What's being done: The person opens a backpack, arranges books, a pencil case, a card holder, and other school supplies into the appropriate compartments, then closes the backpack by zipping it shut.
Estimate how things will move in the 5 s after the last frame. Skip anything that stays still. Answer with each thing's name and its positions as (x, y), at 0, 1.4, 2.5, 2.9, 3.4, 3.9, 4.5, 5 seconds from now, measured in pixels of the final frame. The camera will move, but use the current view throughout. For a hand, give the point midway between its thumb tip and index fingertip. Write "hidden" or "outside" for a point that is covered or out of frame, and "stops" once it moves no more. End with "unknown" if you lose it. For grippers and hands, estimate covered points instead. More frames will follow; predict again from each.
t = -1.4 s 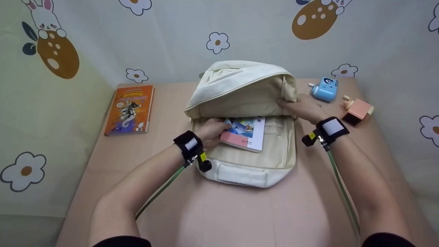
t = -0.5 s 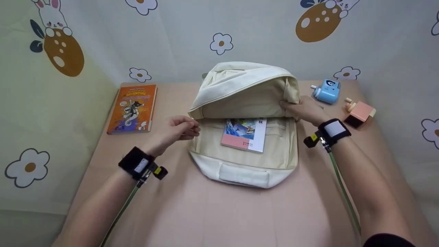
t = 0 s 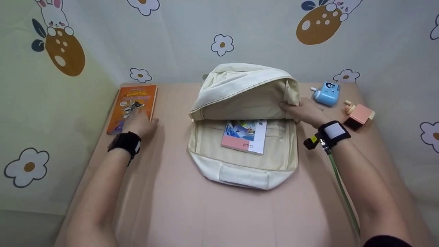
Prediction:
cream backpack: (245, 126) (245, 126) (245, 126) (245, 126) (245, 126) (245, 126) (245, 125) (268, 128)
orange adventure book: (133, 108) (159, 121) (160, 120) (158, 119) (159, 115) (160, 110) (161, 92) (222, 121)
left hand: (147, 116) (169, 134) (147, 131) (142, 132) (138, 123) (139, 117) (136, 104) (185, 126)

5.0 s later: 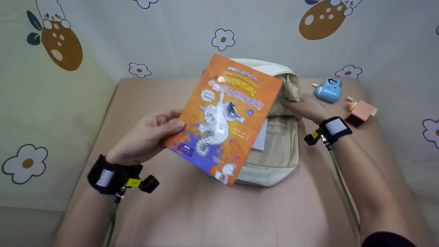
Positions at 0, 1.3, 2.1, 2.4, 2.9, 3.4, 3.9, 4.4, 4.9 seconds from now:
cream backpack: (269, 125) (246, 119) stops
orange adventure book: (224, 118) (245, 138) (244, 132) (244, 132) (248, 126) (248, 128) (248, 128) (248, 128) hidden
left hand: (186, 123) (222, 140) (222, 139) (224, 144) (232, 137) (236, 129) (208, 107) (209, 120) (209, 133)
right hand: (283, 107) (283, 104) (283, 104) (284, 104) (282, 104) (282, 104) (282, 105) (285, 121) (288, 136)

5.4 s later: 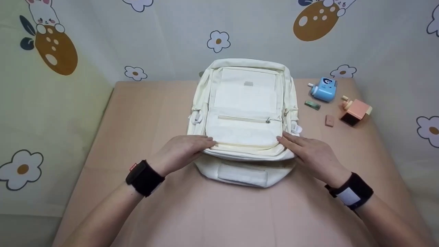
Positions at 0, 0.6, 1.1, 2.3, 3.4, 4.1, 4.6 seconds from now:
left hand: (207, 149) (208, 156) (210, 166) (279, 163) (275, 167) stops
right hand: (282, 148) (280, 155) (276, 159) (288, 146) (293, 129) stops

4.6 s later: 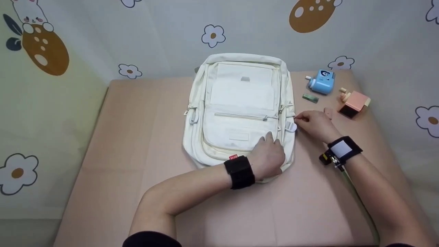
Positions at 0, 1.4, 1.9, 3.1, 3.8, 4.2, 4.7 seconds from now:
left hand: (274, 161) (272, 165) (259, 161) (256, 159) (236, 157) (234, 156) (233, 154)
right hand: (292, 122) (293, 146) (294, 147) (292, 168) (294, 170) (291, 172) (272, 175)

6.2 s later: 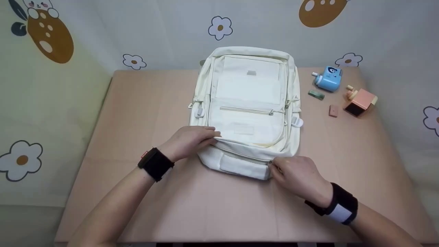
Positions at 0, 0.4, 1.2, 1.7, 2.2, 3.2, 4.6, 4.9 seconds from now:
left hand: (215, 141) (212, 143) (213, 143) (215, 141) (216, 142) (226, 167) (199, 155) (205, 155)
right hand: (272, 171) (261, 169) (235, 163) (272, 153) (269, 157) (266, 154) stops

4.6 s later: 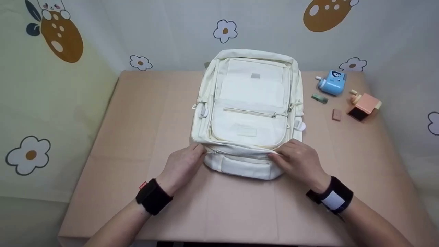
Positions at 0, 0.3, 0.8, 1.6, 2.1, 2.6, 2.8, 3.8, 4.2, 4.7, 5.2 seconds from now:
left hand: (202, 156) (207, 156) (211, 159) (204, 157) (182, 147) (182, 148) (182, 148) (180, 138) (181, 128) (183, 132) (185, 135)
right hand: (268, 157) (266, 157) (239, 157) (237, 152) (236, 154) (234, 157) (223, 153) (219, 151) (219, 152) (220, 153) (213, 154)

